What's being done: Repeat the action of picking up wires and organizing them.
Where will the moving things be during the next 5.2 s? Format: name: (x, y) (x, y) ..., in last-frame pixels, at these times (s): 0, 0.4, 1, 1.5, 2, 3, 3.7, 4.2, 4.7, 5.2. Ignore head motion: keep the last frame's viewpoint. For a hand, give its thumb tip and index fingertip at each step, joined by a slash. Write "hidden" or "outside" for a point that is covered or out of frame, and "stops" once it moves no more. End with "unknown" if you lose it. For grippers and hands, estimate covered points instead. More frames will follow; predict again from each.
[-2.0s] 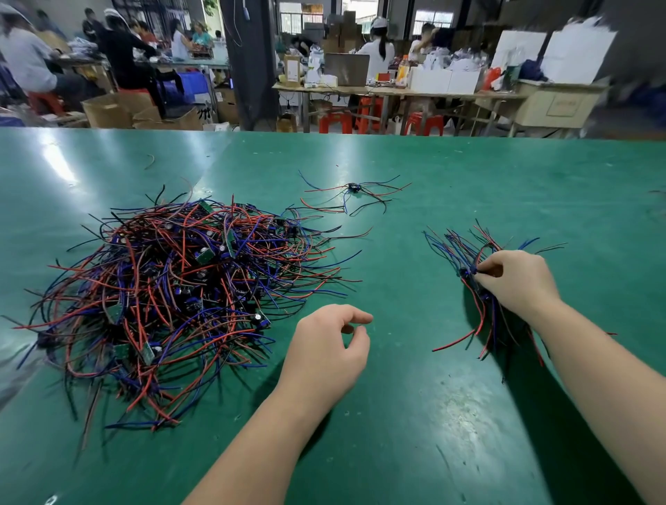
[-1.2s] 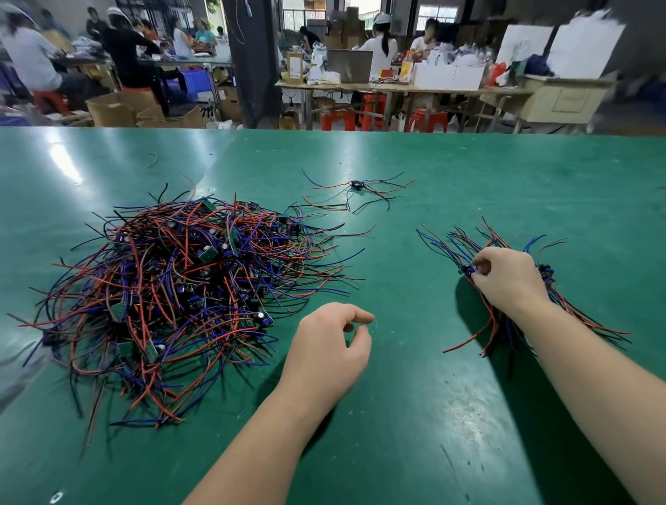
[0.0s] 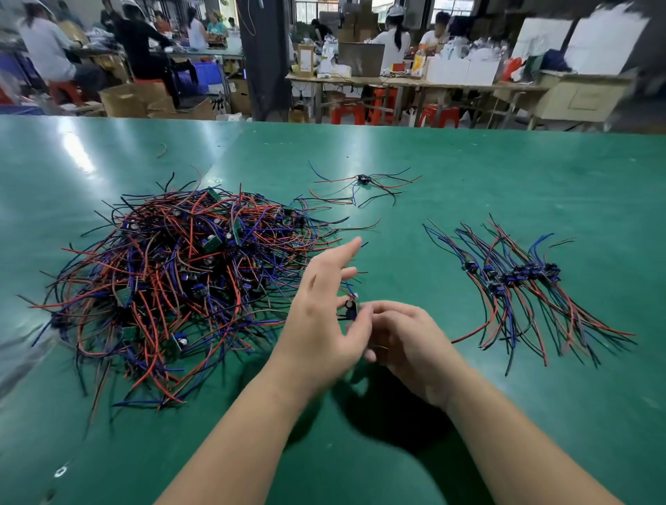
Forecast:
small circuit module with red, black and blue wires: (351, 308) (374, 308) (429, 271) (392, 285) (371, 298) (397, 339) (393, 342) (394, 343) (395, 309) (393, 296)
left hand: (366, 310)/(359, 240) (345, 325)/(361, 242) (351, 282)/(368, 280) (364, 291)/(348, 265) (366, 295)/(357, 263) (410, 343)/(399, 355) (408, 348)/(393, 357) (412, 350)/(395, 357) (395, 311)/(396, 317) (397, 308)/(385, 310)
right hand: (361, 322)/(347, 319) (368, 311)/(368, 292) (428, 270)/(423, 257) (394, 283)/(395, 279) (370, 300)/(372, 296) (436, 268)/(438, 271) (445, 267)/(445, 267) (469, 260)/(470, 268) (439, 270)/(426, 270) (407, 281)/(405, 280)

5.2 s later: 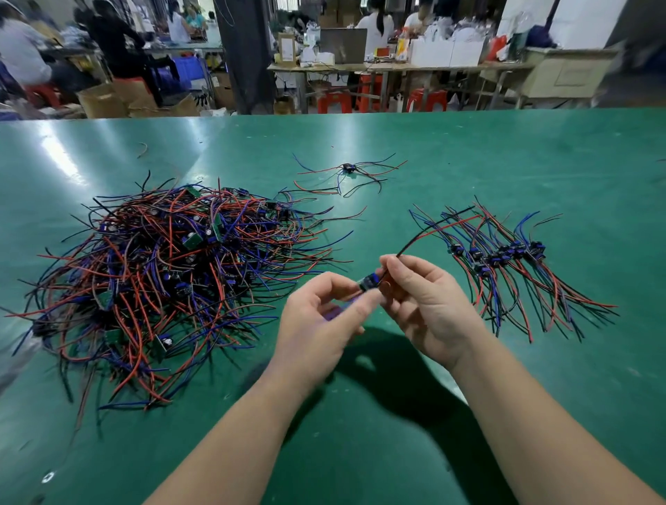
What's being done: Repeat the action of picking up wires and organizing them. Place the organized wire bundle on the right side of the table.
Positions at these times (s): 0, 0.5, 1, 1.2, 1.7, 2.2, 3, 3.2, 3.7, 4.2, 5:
small circuit module with red, black and blue wires: (370, 282) (376, 304) (376, 310) (382, 330) (393, 345) (343, 303) (470, 255) (467, 259) hidden hidden hidden
small circuit module with red, black and blue wires: (163, 344) (163, 344) (163, 344) (163, 344) (163, 344) (163, 344) (163, 344) (163, 344) (163, 344) (220, 328) (361, 299)
left hand: (378, 294)/(365, 297) (381, 311)/(374, 314) (377, 309)/(379, 320) (390, 321)/(390, 331) (399, 337)/(397, 350) (349, 290)/(343, 298) (327, 279)/(347, 293) (313, 288)/(319, 282) (277, 303)/(280, 249) (295, 286)/(313, 254) (357, 298)/(362, 262)
right hand: (387, 267)/(384, 265) (370, 285)/(375, 281) (374, 289)/(378, 290) (401, 274)/(406, 265) (440, 255)/(442, 246) (371, 290)/(370, 278) (468, 256)/(463, 248) (468, 257)/(466, 256) (390, 293)/(384, 285) (364, 309)/(350, 295) (387, 264)/(377, 249)

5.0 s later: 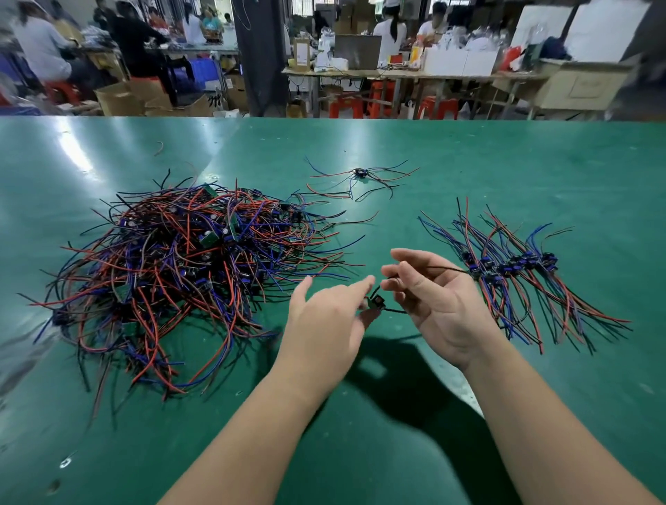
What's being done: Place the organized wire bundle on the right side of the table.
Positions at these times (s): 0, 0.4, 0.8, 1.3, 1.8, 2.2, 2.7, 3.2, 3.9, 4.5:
small circuit module with red, black and blue wires: (376, 302) (355, 273) (382, 283) (370, 292) (375, 307) (390, 322) (396, 337) (384, 330) (350, 261) (403, 310)
left hand: (370, 302)/(375, 266) (347, 277)/(354, 277) (370, 292)/(381, 275) (385, 301)/(375, 295) (387, 309)/(390, 312) (395, 327)/(401, 328) (401, 345)/(402, 350) (389, 340)/(390, 342) (357, 273)/(353, 266) (369, 313)/(390, 303)
right hand: (402, 269)/(392, 254) (410, 284)/(411, 281) (393, 285)/(391, 262) (388, 285)/(388, 258) (376, 287)/(373, 271) (400, 278)/(404, 270) (462, 251)/(466, 261) (464, 256)/(468, 259) (378, 351)/(357, 309) (390, 284)/(393, 275)

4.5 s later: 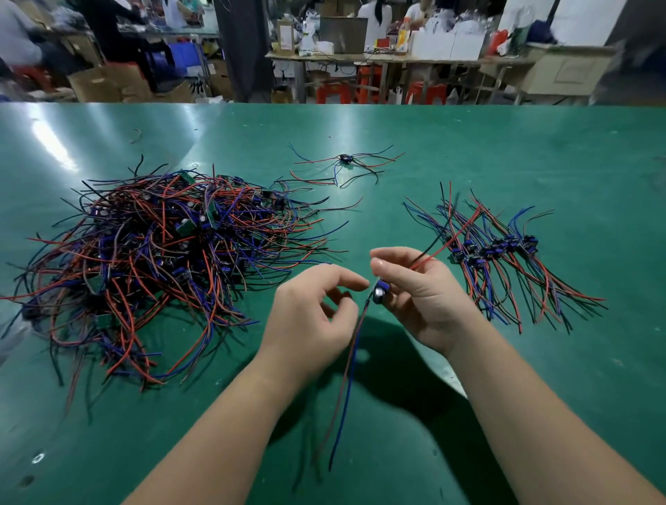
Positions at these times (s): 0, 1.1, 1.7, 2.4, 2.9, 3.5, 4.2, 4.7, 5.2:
small circuit module with red, black and blue wires: (381, 292) (368, 294) (378, 302) (375, 314) (370, 316) (370, 317) (371, 323) (351, 275) (471, 264)
left hand: (349, 297)/(370, 286) (368, 287)/(375, 302) (377, 291)/(387, 308) (381, 301)/(383, 319) (373, 305)/(374, 322) (373, 312)/(373, 325) (374, 311)/(374, 329) (337, 257)/(363, 286) (341, 274)/(353, 271)
right hand: (370, 267)/(372, 258) (378, 286)/(379, 291) (388, 286)/(390, 279) (415, 254)/(444, 257) (428, 249)/(432, 249) (437, 242)/(453, 245) (458, 231)/(450, 245) (341, 280)/(346, 270) (461, 263)/(464, 260)

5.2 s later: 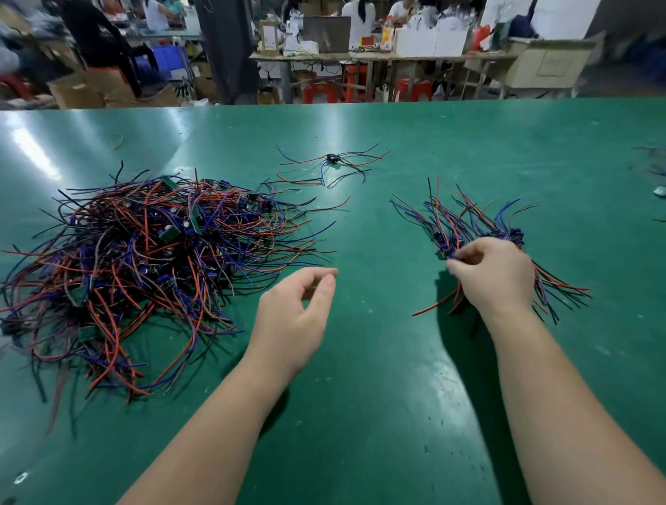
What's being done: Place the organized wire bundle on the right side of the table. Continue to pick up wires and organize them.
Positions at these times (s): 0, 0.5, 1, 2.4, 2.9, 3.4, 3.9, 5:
small circuit module with red, black and blue wires: hidden hidden hidden (306, 268) (307, 294) (423, 295) (340, 287) (384, 328)
small circuit module with red, black and blue wires: hidden hidden hidden (300, 286) hidden hidden hidden (287, 295)
left hand: (328, 276)/(340, 272) (266, 298)/(243, 287) (254, 308)/(267, 277) (328, 294)/(299, 274) (336, 301)/(311, 263) (297, 253)/(310, 247) (359, 294)/(355, 287) (391, 334)/(386, 342)
right hand: (448, 260)/(451, 257) (427, 254)/(423, 247) (407, 258)/(402, 254) (375, 261)/(372, 253) (378, 251)/(375, 249) (464, 204)/(455, 198) (371, 258)/(362, 252) (451, 207)/(437, 218)

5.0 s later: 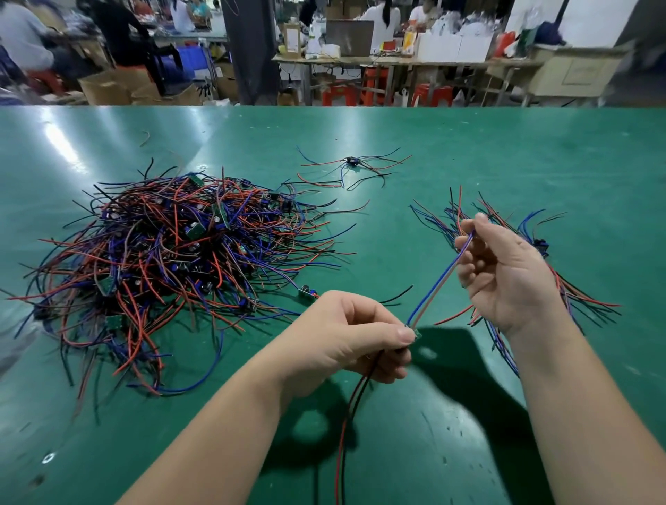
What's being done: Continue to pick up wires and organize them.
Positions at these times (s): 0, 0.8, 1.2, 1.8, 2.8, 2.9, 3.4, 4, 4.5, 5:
small circuit module with red, black and blue wires: (407, 332) (353, 255) (361, 258) (383, 292) (400, 328) (398, 330) (397, 339) (365, 272) (470, 221) (497, 256)
left hand: (416, 339)/(411, 346) (360, 263)/(331, 260) (364, 267)/(344, 269) (399, 299)/(379, 292) (408, 335)/(404, 344) (411, 339)/(402, 348) (408, 344)/(405, 352) (367, 272)/(373, 276) (353, 263)/(376, 256) (296, 286)/(309, 265)
right hand: (478, 213)/(464, 224) (384, 273)/(370, 258) (380, 258)/(363, 278) (374, 272)/(382, 278) (451, 243)/(451, 241) (448, 240)/(449, 242) (457, 234)/(459, 241) (384, 265)/(394, 247) (466, 230)/(470, 219) (499, 256)/(495, 245)

